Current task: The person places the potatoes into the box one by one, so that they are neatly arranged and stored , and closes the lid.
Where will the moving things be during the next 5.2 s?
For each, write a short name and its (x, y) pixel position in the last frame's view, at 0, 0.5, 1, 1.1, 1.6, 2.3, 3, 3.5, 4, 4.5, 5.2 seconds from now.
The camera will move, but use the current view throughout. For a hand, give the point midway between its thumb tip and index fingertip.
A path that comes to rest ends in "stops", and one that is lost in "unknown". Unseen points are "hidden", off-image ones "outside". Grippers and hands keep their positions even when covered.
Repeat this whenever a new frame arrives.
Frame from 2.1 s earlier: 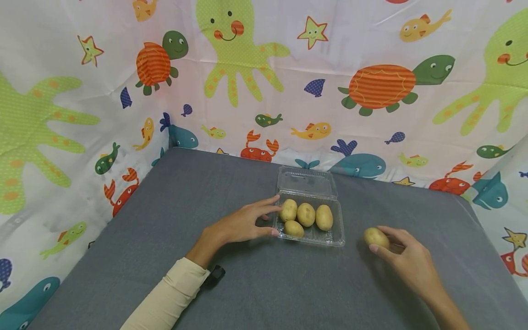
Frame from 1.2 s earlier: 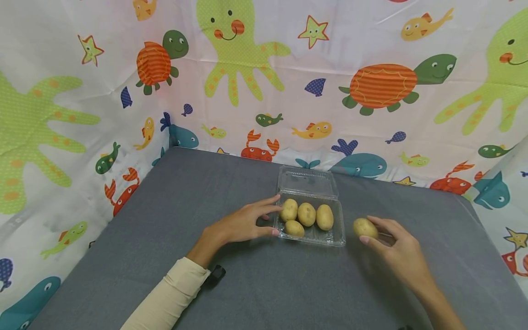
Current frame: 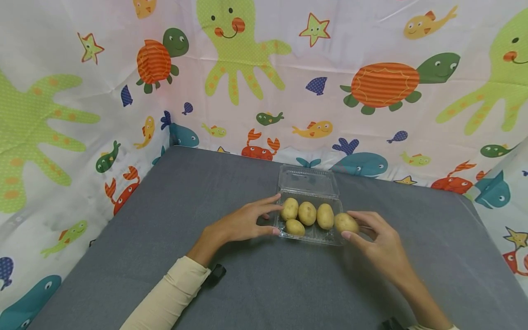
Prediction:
yellow potato: (346, 224) (338, 225) (333, 226) (331, 226) (327, 228) (323, 229) (320, 230) (316, 231) stops
right hand: (344, 222) (338, 223) (332, 224) (331, 225) (326, 226) (322, 227) (319, 227) (317, 230) (318, 229) (324, 223) (338, 202)

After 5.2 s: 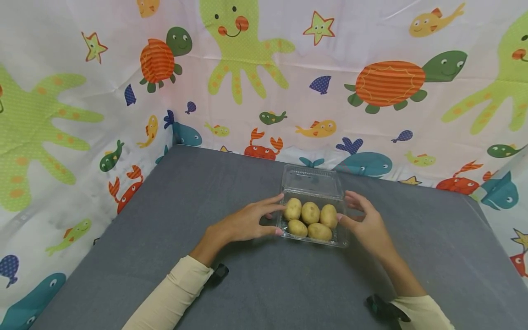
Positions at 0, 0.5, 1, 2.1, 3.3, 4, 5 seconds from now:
left hand: (287, 219) (287, 219) (287, 219) (287, 219) (287, 218) (285, 196) (287, 208)
right hand: (342, 202) (341, 198) (343, 198) (349, 197) (350, 207) (360, 202) (349, 215)

